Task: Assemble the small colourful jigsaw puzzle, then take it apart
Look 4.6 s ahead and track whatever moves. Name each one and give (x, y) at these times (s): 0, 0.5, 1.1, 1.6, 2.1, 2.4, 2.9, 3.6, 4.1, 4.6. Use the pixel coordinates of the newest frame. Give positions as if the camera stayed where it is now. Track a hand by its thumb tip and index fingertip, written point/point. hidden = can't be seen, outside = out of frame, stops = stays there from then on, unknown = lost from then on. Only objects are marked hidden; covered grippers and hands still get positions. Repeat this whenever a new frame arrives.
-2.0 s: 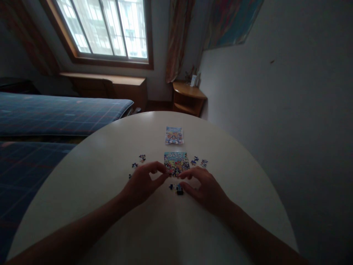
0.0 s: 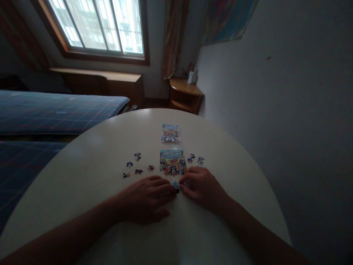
left hand: (170, 213)/(176, 200) (170, 214)/(176, 200) (169, 214)/(174, 201) (170, 213)/(176, 201) (169, 212)/(175, 202) (169, 212)/(176, 202) (169, 211)/(175, 202) (169, 211)/(176, 202) (168, 204)/(174, 201) (125, 152)/(125, 154)
right hand: (182, 185)/(179, 184) (183, 188)/(177, 188) (183, 188)/(178, 190) (184, 187)/(177, 189) (186, 188)/(177, 190) (184, 188)/(178, 189) (184, 188)/(180, 191) (182, 188)/(179, 191) (182, 188)/(179, 190) (200, 168)/(197, 168)

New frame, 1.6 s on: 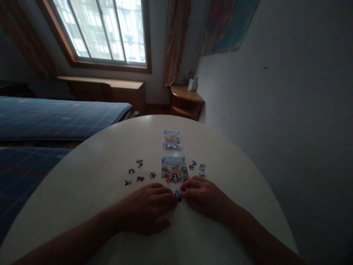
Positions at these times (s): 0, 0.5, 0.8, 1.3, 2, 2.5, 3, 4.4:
left hand: (172, 223)/(178, 210) (171, 222)/(176, 211) (171, 222)/(178, 211) (171, 221)/(177, 211) (171, 221)/(178, 211) (170, 213)/(176, 210) (128, 159)/(127, 160) (131, 166)/(130, 167)
right hand: (186, 195)/(179, 197) (187, 197)/(179, 198) (186, 196)/(180, 198) (186, 196)/(181, 199) (183, 196)/(181, 200) (184, 196)/(180, 198) (201, 175)/(199, 175) (205, 176)/(203, 173)

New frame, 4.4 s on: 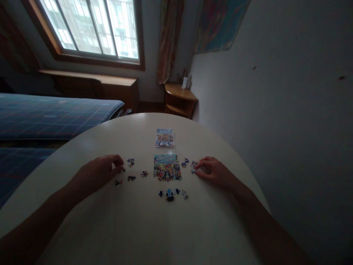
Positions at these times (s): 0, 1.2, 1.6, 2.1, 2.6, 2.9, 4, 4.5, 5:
pale multicoloured puzzle piece: (194, 171) (171, 179) (169, 180) stops
left hand: (122, 165)/(121, 166) (159, 200)/(168, 189) (159, 199)/(170, 186) (157, 199)/(169, 186) (158, 198)/(170, 186) (157, 198)/(170, 187) (159, 192)/(170, 185) (157, 187)/(165, 181) (159, 190)/(169, 184)
right hand: (197, 172)/(195, 170) (174, 180)/(172, 180) (173, 181)/(169, 180) (173, 180)/(168, 179) (172, 183)/(169, 179) (171, 184)/(169, 181) (172, 179)/(173, 178) (170, 184)/(168, 178) (171, 185)/(167, 180)

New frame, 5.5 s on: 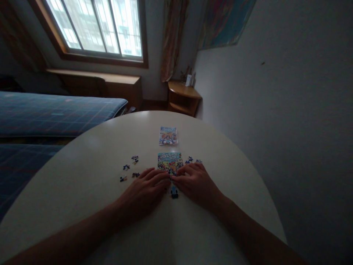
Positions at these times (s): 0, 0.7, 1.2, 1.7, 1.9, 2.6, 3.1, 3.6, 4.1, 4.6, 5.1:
left hand: (164, 188)/(173, 184) (165, 189)/(174, 185) (166, 189)/(168, 190) (165, 188)/(167, 189) (166, 188)/(168, 189) (165, 186)/(167, 186) (166, 186)/(168, 186) (166, 195)/(177, 188) (166, 203)/(175, 191) (166, 210)/(179, 193) (165, 213)/(179, 192)
right hand: (175, 182)/(171, 179) (179, 188)/(178, 184) (179, 192)/(176, 189) (179, 193)/(177, 188) (178, 193)/(177, 189) (178, 190)/(176, 186) (178, 188)/(176, 183) (178, 189)/(177, 182) (179, 191)/(173, 177) (180, 190)/(174, 178) (194, 167)/(191, 155)

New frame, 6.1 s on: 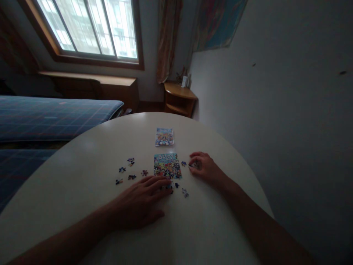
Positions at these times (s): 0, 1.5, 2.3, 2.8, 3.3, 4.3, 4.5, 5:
left hand: (161, 213)/(174, 192) (159, 205)/(168, 194) (161, 199)/(167, 194) (157, 188)/(157, 192) (153, 180)/(151, 185) (143, 172)/(144, 168) (145, 173)/(147, 172) (144, 172)/(147, 173)

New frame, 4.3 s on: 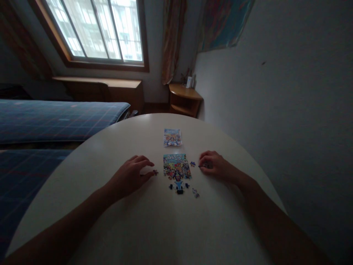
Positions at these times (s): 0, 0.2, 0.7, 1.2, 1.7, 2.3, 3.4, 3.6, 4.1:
blue and purple puzzle piece: (200, 166) (200, 165) (201, 166) (200, 166) (194, 173) (194, 171) (197, 171) (195, 173) (187, 180)
left hand: (153, 172)/(154, 168) (154, 173)/(156, 172) (154, 172)/(157, 173) (154, 172)/(157, 173) (150, 173)/(153, 169) (154, 172)/(157, 173) (155, 172)/(158, 175) (156, 172)/(159, 174) (172, 205)/(184, 196)
right hand: (202, 169)/(200, 167) (201, 170)/(198, 164) (202, 170)/(201, 168) (201, 168)/(201, 167) (193, 175)/(193, 173) (196, 173)/(192, 170) (199, 173)/(194, 171) (196, 174)/(192, 173) (189, 182)/(185, 181)

